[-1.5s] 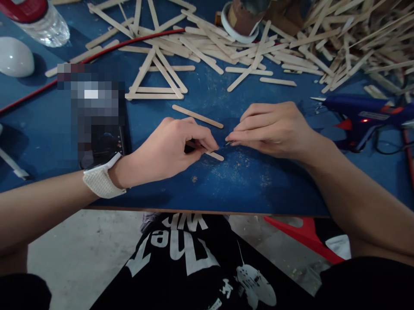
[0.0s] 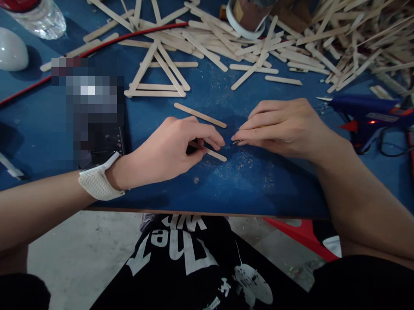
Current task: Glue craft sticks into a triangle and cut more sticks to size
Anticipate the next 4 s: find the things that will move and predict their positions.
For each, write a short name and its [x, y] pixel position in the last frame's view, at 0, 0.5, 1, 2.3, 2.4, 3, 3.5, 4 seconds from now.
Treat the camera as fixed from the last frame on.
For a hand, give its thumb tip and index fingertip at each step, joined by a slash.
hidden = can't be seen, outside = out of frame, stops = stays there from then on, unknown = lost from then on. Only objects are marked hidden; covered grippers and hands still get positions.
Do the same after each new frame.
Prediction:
yellow and black utility knife: [265, 131] [262, 134] [257, 136] [264, 132] [265, 132] [262, 133] [263, 131] [264, 131]
right hand: [239, 140]/[232, 140] [232, 141]/[226, 144] [228, 144]/[222, 146] [239, 142]/[234, 142] [239, 142]/[234, 142] [234, 143]/[226, 143] [238, 142]/[228, 145] [239, 141]/[231, 141]

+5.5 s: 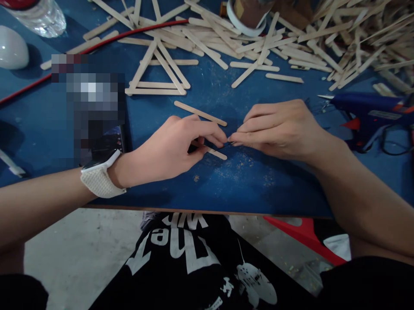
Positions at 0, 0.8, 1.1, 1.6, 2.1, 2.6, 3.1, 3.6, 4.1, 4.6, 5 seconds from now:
wooden craft stick: [207, 149] [206, 148] [207, 148] [207, 149] [207, 149] [206, 146] [207, 148] [208, 147] [212, 148] [212, 123] [216, 131]
yellow and black utility knife: [261, 130] [260, 130] [261, 129] [262, 129] [261, 129] [261, 136] [274, 113] [270, 104] [286, 96] stops
left hand: [201, 144]/[227, 144] [201, 143]/[226, 148] [202, 142]/[226, 148] [204, 143]/[225, 150] [203, 143]/[225, 150] [201, 143]/[226, 142] [203, 144]/[221, 138] [205, 141]/[211, 149] [205, 142]/[207, 151] [203, 127]/[207, 129] [209, 133]/[213, 140]
right hand: [235, 138]/[225, 143] [229, 140]/[225, 146] [229, 139]/[225, 146] [230, 139]/[223, 145] [230, 139]/[225, 146] [225, 153]/[218, 157] [255, 119]/[252, 114] [247, 109]/[281, 120] [236, 130]/[240, 131] [227, 113]/[229, 127] [220, 128]/[225, 141]

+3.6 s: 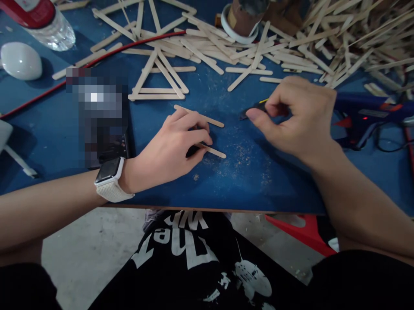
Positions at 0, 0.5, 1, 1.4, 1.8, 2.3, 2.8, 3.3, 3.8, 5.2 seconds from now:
wooden craft stick: [206, 147] [211, 148] [210, 125] [214, 132] [214, 137] stops
yellow and black utility knife: [264, 106] [271, 99] stops
left hand: [204, 142]/[210, 149] [204, 142]/[206, 151] [201, 128]/[205, 130] [207, 134]/[211, 140] [209, 137]/[212, 147] [211, 138]/[210, 150] [209, 138]/[210, 148] [201, 135]/[209, 146] [205, 135]/[211, 146] [206, 136]/[211, 146]
right hand: [242, 111]/[274, 120] [232, 130]/[237, 131] [223, 115]/[225, 127] [216, 129]/[222, 141] [219, 134]/[219, 145] [216, 134]/[218, 146] [215, 138]/[218, 146] [211, 139]/[213, 149] [212, 139]/[214, 148] [214, 141]/[208, 142]

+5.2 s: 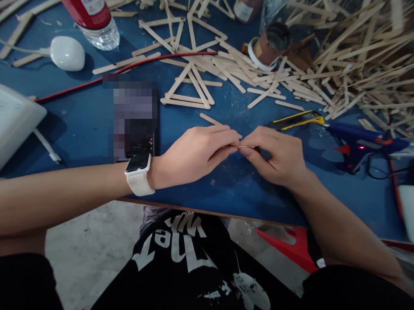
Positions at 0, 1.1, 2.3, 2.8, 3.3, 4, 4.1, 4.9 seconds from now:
wooden craft stick: [237, 146] [236, 152] [237, 152] [238, 151] [237, 151] [237, 152] [237, 152] [230, 156]
left hand: [232, 146]/[234, 154] [230, 149]/[231, 156] [229, 150]/[232, 156] [229, 150]/[232, 156] [229, 150]/[233, 156] [228, 150]/[231, 156] [229, 150]/[231, 156] [229, 148]/[254, 144]
right hand: [236, 150]/[231, 151] [254, 140]/[284, 135] [252, 157]/[275, 154] [248, 157]/[269, 155] [248, 157]/[273, 160] [257, 153]/[282, 162] [257, 154]/[282, 159] [258, 151]/[296, 181]

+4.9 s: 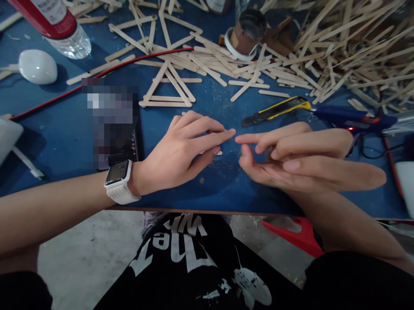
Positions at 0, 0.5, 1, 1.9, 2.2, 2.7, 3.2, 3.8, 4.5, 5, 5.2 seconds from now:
yellow and black utility knife: [276, 110] [276, 110] [270, 113] [257, 138] stops
left hand: [211, 145]/[236, 138] [206, 147]/[212, 148] [202, 143]/[208, 151] [205, 142]/[210, 151] [206, 144]/[210, 153] [205, 146]/[210, 155] [205, 147]/[209, 156] [205, 147]/[213, 156] stops
right hand: [239, 144]/[277, 171] [257, 104]/[281, 106] [270, 118]/[260, 108] [237, 149]/[227, 150] [242, 142]/[221, 147] [236, 146]/[222, 149] [236, 145]/[223, 148] [229, 147]/[219, 150] [231, 148]/[219, 150] [229, 147]/[216, 152] [227, 146]/[216, 151]

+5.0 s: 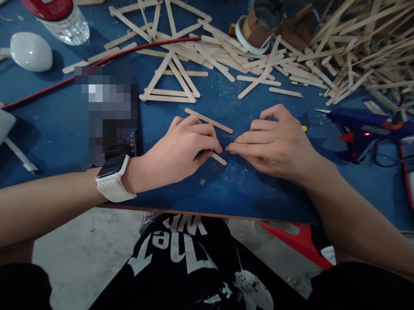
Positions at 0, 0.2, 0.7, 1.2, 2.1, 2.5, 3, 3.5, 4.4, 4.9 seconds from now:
yellow and black utility knife: [265, 139] [263, 141] [259, 142] [266, 141] [264, 143] [263, 143] [258, 144] [265, 142] stops
right hand: [233, 148]/[219, 152] [231, 147]/[219, 152] [225, 147]/[221, 153] [241, 148]/[228, 150] [233, 152]/[227, 152] [230, 152]/[226, 153] [227, 151]/[223, 156] [234, 151]/[233, 150] stops

